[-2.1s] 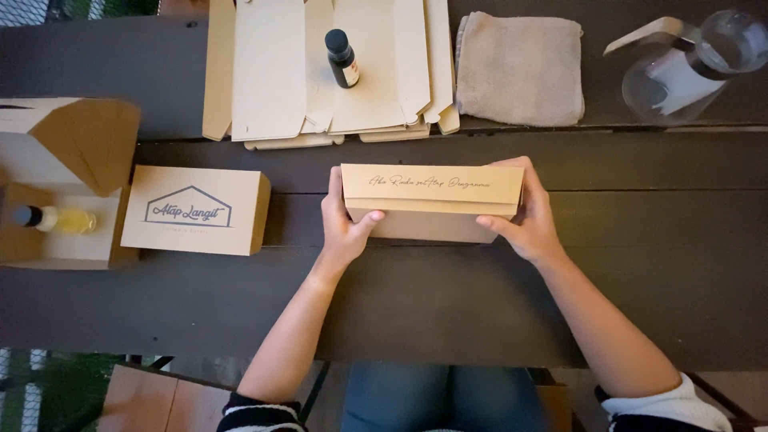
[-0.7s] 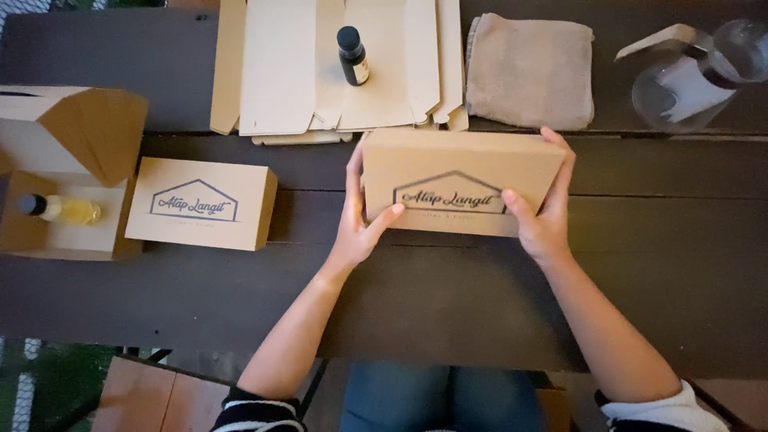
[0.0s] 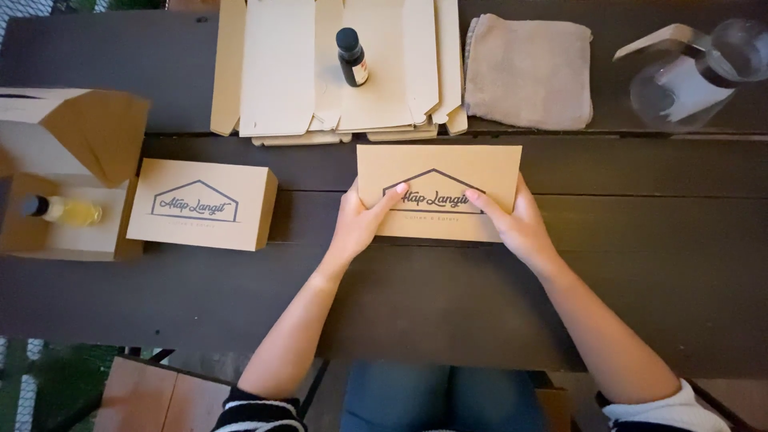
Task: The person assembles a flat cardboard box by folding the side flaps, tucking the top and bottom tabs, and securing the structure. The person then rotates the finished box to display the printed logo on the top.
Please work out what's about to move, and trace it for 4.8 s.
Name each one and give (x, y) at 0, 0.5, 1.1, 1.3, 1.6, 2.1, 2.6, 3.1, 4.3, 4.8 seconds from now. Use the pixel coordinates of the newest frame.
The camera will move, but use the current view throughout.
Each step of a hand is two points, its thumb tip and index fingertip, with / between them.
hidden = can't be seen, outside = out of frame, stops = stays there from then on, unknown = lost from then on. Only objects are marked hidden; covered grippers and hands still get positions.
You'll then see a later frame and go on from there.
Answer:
brown cardboard box with printed logo: (438, 193) (437, 191) (470, 198) (493, 202) (461, 193) (431, 183) (436, 188) (447, 190) (440, 191) (418, 161)
left hand: (408, 192)/(392, 175) (408, 188)/(391, 180) (343, 167)/(392, 164) (356, 169)/(392, 172) (358, 169)/(391, 170) (371, 177)/(366, 147) (385, 180)/(371, 138) (375, 176)/(383, 148) (371, 167)/(372, 134) (387, 181)/(337, 141)
right hand: (470, 199)/(488, 162) (469, 196)/(483, 162) (528, 159)/(494, 153) (538, 151)/(496, 148) (523, 153)/(489, 149) (490, 175)/(494, 146) (474, 187)/(492, 128) (393, 239)/(390, 190) (498, 174)/(497, 146) (465, 194)/(489, 183)

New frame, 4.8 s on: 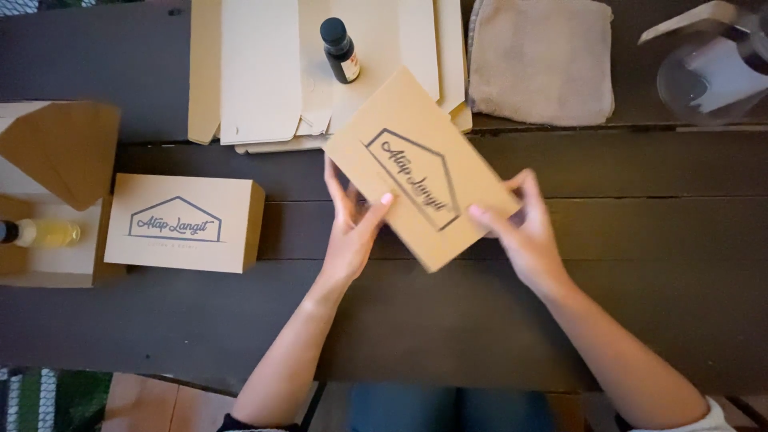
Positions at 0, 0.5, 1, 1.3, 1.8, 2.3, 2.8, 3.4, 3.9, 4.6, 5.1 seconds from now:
brown cardboard box with printed logo: (421, 170) (426, 211) (455, 257) (440, 259) (459, 187) (432, 198) (450, 231) (459, 185) (402, 223) (449, 277) (489, 173)
left hand: (387, 196)/(330, 150) (385, 193)/(364, 147) (415, 216)/(411, 161) (404, 214)/(414, 166) (392, 202)/(368, 150) (359, 183)/(360, 166) (392, 201)/(393, 176) (382, 191)/(366, 149) (328, 187)/(342, 157) (408, 211)/(420, 173) (401, 206)/(382, 152)
right hand: (475, 207)/(501, 192) (434, 253)/(473, 172) (494, 202)/(506, 152) (479, 214)/(470, 166) (523, 171)/(518, 149) (483, 224)/(503, 160) (499, 205)/(496, 163) (510, 185)/(536, 152) (442, 270)/(446, 191) (479, 217)/(470, 185) (556, 168)/(573, 159)

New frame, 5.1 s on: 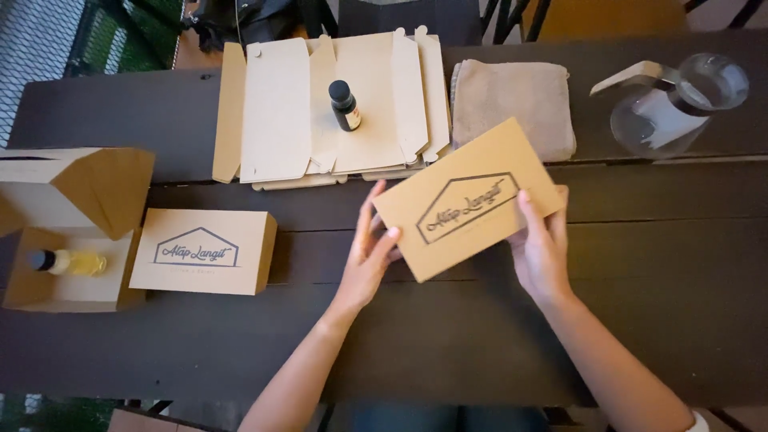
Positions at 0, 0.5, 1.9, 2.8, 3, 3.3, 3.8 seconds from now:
brown cardboard box with printed logo: (468, 199) (422, 213) (448, 240) (450, 247) (445, 279) (449, 284) (425, 241)
left hand: (393, 229)/(377, 184) (345, 206)/(339, 169) (402, 260)/(386, 222) (408, 268)/(380, 237) (411, 263)/(383, 225) (406, 255)/(390, 232) (378, 226)/(378, 217)
right hand: (524, 194)/(538, 186) (468, 228)/(493, 176) (488, 255)/(492, 209) (453, 278)/(455, 262) (468, 306)/(470, 272) (494, 300)/(485, 252) (463, 258)/(468, 246)

